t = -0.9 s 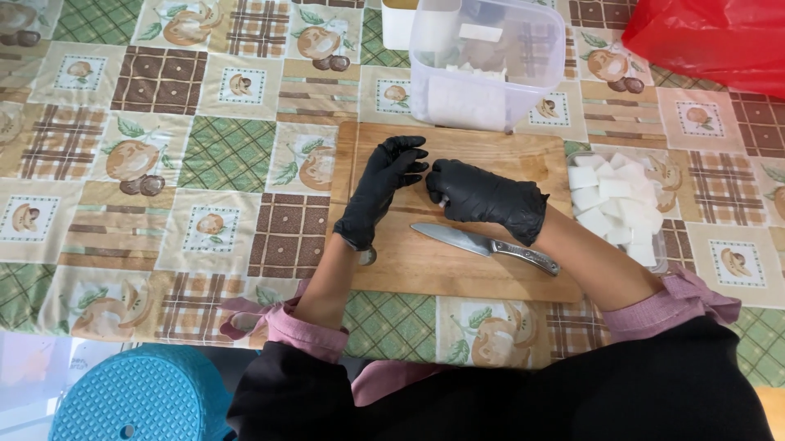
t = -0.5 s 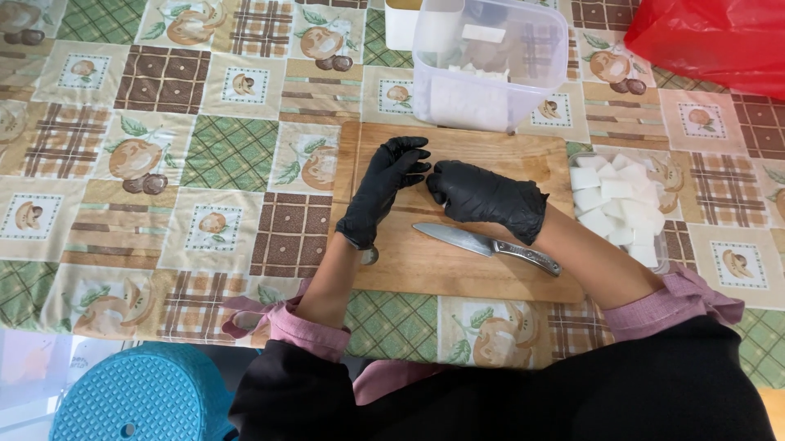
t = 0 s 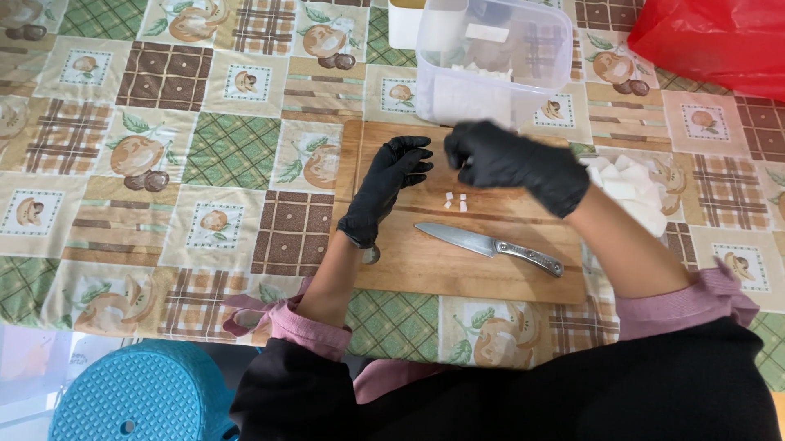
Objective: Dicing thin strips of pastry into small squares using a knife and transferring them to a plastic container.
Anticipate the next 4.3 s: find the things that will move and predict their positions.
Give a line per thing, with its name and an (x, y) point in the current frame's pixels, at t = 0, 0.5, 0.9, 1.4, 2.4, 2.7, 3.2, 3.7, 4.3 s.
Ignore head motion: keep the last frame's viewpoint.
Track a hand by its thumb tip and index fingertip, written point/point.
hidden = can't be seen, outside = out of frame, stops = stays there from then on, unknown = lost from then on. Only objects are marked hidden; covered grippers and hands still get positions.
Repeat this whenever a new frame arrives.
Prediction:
left hand: (421, 148)/(425, 140) (417, 150)/(426, 141) (416, 150)/(425, 141) (417, 151)/(425, 141) (417, 150)/(420, 142) (417, 150)/(422, 142) (417, 151)/(421, 143) (418, 151)/(422, 142) (461, 198)/(473, 162)
right hand: (460, 180)/(455, 167) (518, 39)/(499, 29) (517, 30)/(506, 22) (508, 50)/(519, 35) (464, 216)/(453, 207) (459, 210)/(454, 204) (454, 205)/(446, 197) (457, 202)/(451, 192) (510, 65)/(503, 45)

